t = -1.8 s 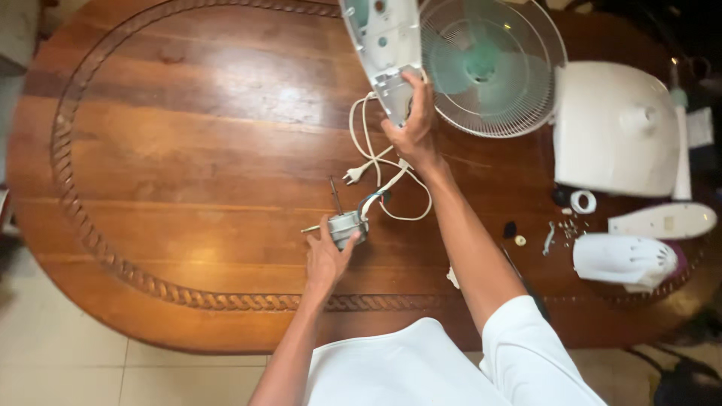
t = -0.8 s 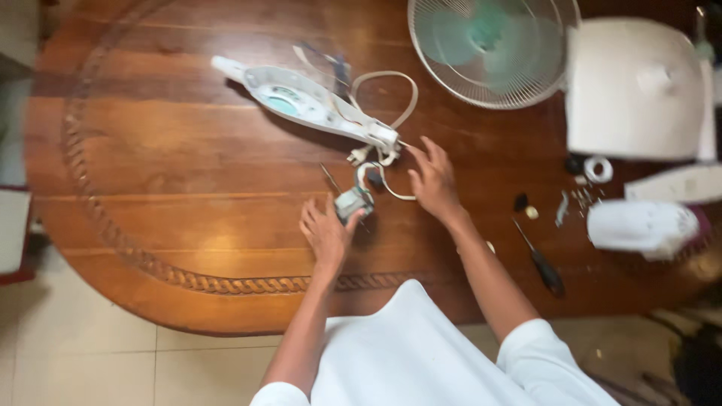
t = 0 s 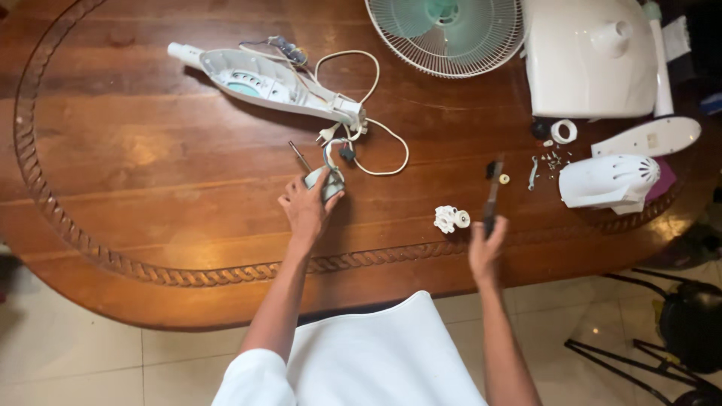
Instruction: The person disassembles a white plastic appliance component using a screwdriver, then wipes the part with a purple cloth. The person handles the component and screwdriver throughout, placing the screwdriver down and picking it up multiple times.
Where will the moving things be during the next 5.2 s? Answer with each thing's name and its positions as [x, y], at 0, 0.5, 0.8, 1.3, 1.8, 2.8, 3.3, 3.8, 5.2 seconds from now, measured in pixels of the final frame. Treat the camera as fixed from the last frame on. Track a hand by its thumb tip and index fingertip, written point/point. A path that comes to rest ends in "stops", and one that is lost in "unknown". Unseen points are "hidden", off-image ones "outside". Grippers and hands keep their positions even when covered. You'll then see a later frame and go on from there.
black-handled screwdriver: [491, 205] [364, 214] [363, 212] [361, 212] [368, 217] [358, 205] [364, 211] [359, 211] [361, 204]
left hand: [341, 195]/[325, 170] [337, 190]/[323, 164] [337, 186]/[320, 162] [334, 188]/[321, 163] [332, 197]/[324, 164] [330, 196]/[318, 163] stops
right hand: [478, 225]/[488, 220] [368, 224]/[370, 226] [366, 222]/[367, 222] [363, 221]/[361, 227] [375, 215]/[361, 224] [361, 214]/[368, 229] [379, 217]/[364, 214] [362, 228]/[365, 231] [367, 223]/[375, 226]

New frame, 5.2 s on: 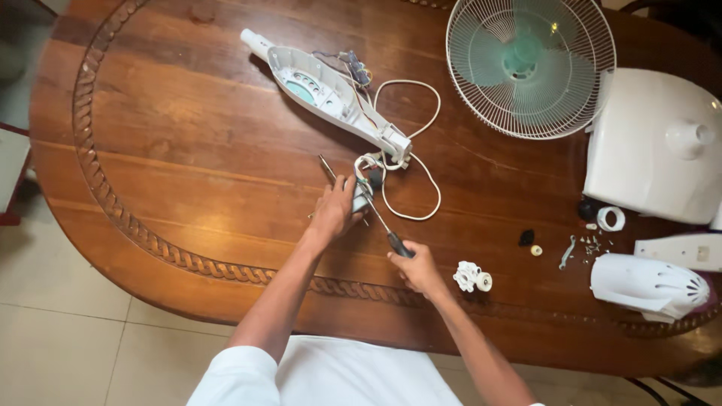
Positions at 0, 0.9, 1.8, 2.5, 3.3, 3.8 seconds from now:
metal fan motor: [358, 195] [359, 196] [360, 198] [365, 201] [345, 217] [345, 217]
black-handled screwdriver: [393, 238] [389, 242] [394, 241] [395, 247] [391, 288] [393, 253]
left hand: [361, 215]/[352, 176] [365, 214]/[359, 175] [364, 216]/[359, 179] [366, 220]/[364, 176] [403, 281]/[406, 289] [395, 273]/[399, 249]
right hand: [388, 253]/[395, 258] [386, 263]/[394, 265] [393, 254]/[394, 255] [392, 268]/[396, 264] [440, 295]/[426, 299] [441, 308]/[437, 317]

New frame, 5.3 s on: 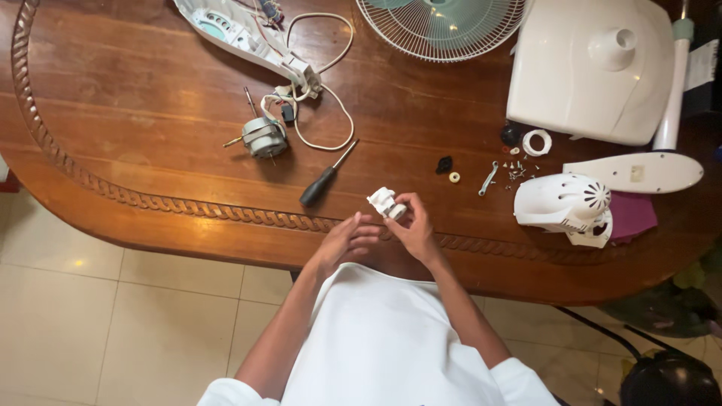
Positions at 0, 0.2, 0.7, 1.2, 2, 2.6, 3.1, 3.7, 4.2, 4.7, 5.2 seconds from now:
purple cloth: [633, 214] [633, 214] [633, 214] [633, 214] [633, 214] [633, 214] [633, 214] [633, 214] [633, 214] [633, 214] [641, 232]
left hand: [357, 215]/[370, 219] [369, 214]/[381, 208] [376, 221]/[379, 205] [355, 226]/[359, 216] [349, 244]/[356, 241] [372, 268]/[379, 264] [442, 295]/[449, 293] [557, 377]/[559, 371] [621, 379]/[622, 375] [686, 304]/[681, 294] [674, 255]/[675, 238]
right hand: [387, 220]/[395, 205] [387, 227]/[397, 214] [391, 230]/[394, 212] [397, 210]/[402, 200] [413, 248]/[416, 243] [448, 325]/[445, 317] [500, 353]/[494, 341] outside outside [713, 356]/[698, 346] [716, 327]/[701, 319]

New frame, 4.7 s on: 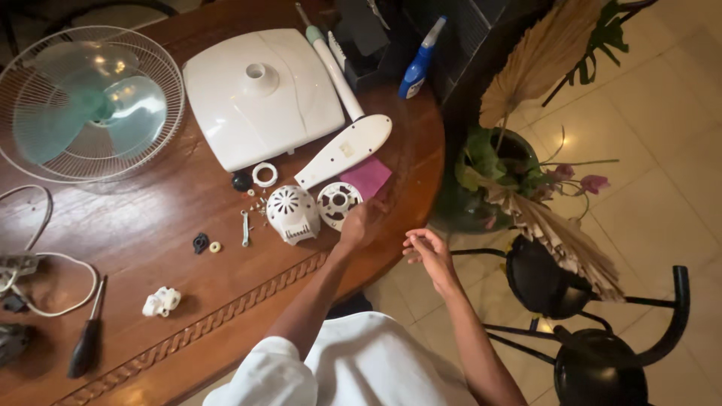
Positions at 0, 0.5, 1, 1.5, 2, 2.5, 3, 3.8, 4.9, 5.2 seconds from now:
purple cloth: [368, 177] [378, 177] [369, 149] [412, 165] [519, 265] [384, 198] [309, 258] [233, 402] [210, 280] [196, 292]
left hand: [383, 213]/[380, 208] [377, 182]/[370, 171] [360, 145]/[355, 143] [420, 183]/[417, 166] [367, 216]/[377, 193] [322, 251]/[332, 252] [286, 289]/[268, 287] outside [137, 320]/[111, 304] [140, 309]/[131, 295]
right hand: [414, 238]/[408, 236] [414, 215]/[408, 215] [412, 188]/[406, 190] [439, 131]/[402, 147] [711, 135]/[700, 170] [428, 201]/[406, 178] [311, 271]/[290, 253] outside [156, 284]/[155, 281] [132, 299]/[131, 297]

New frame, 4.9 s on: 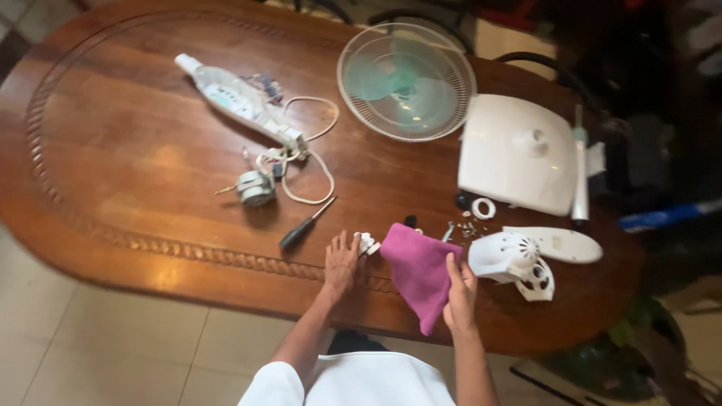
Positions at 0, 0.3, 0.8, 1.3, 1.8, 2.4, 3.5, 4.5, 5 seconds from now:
small white plastic gearbox: [367, 244] [365, 244] [326, 221] [247, 184] [252, 170] [227, 182] [240, 177] [237, 171] [244, 175]
purple cloth: [421, 268] [403, 269] [368, 198] [257, 198] [285, 188] [254, 198] [199, 219] [203, 223] [199, 215]
left hand: [364, 259]/[360, 236] [362, 251]/[362, 236] [308, 224]/[320, 215] [217, 192]/[233, 165] [238, 163]/[242, 147] [216, 181]/[206, 167] [183, 133]/[227, 151] [176, 126]/[227, 149] [184, 130]/[231, 151]
right hand: [452, 260]/[443, 255] [437, 259]/[427, 255] [399, 190]/[394, 183] [288, 184]/[286, 167] [314, 180]/[310, 163] [281, 180]/[271, 179] [201, 171]/[193, 154] [202, 178]/[196, 167] [205, 171]/[199, 161]

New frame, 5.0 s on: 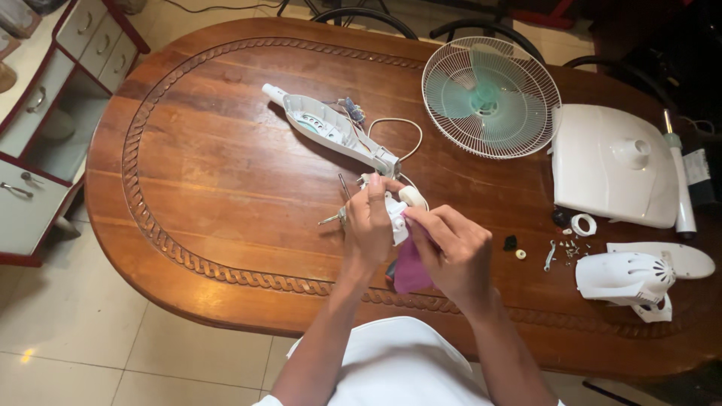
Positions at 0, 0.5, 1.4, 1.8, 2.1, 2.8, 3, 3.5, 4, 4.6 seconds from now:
small white plastic gearbox: [400, 213] [395, 207] [386, 205] [388, 205] [386, 206] [391, 207] [386, 205] [395, 217] [397, 219] [382, 212]
left hand: [373, 176]/[403, 192] [365, 173]/[396, 189] [361, 171]/[388, 187] [365, 174]/[390, 189] [363, 174]/[390, 188] [370, 181]/[392, 190] [366, 179]/[389, 190] [373, 187]/[399, 195] [372, 191]/[399, 196] [351, 187]/[385, 191]
right hand: [409, 220]/[408, 211] [405, 222]/[405, 211] [399, 223]/[401, 213] [398, 220]/[400, 211] [398, 217]/[399, 208] [405, 214]/[401, 205] [406, 224]/[398, 213] [415, 231]/[407, 217] [417, 235]/[409, 218] [420, 238]/[412, 223]

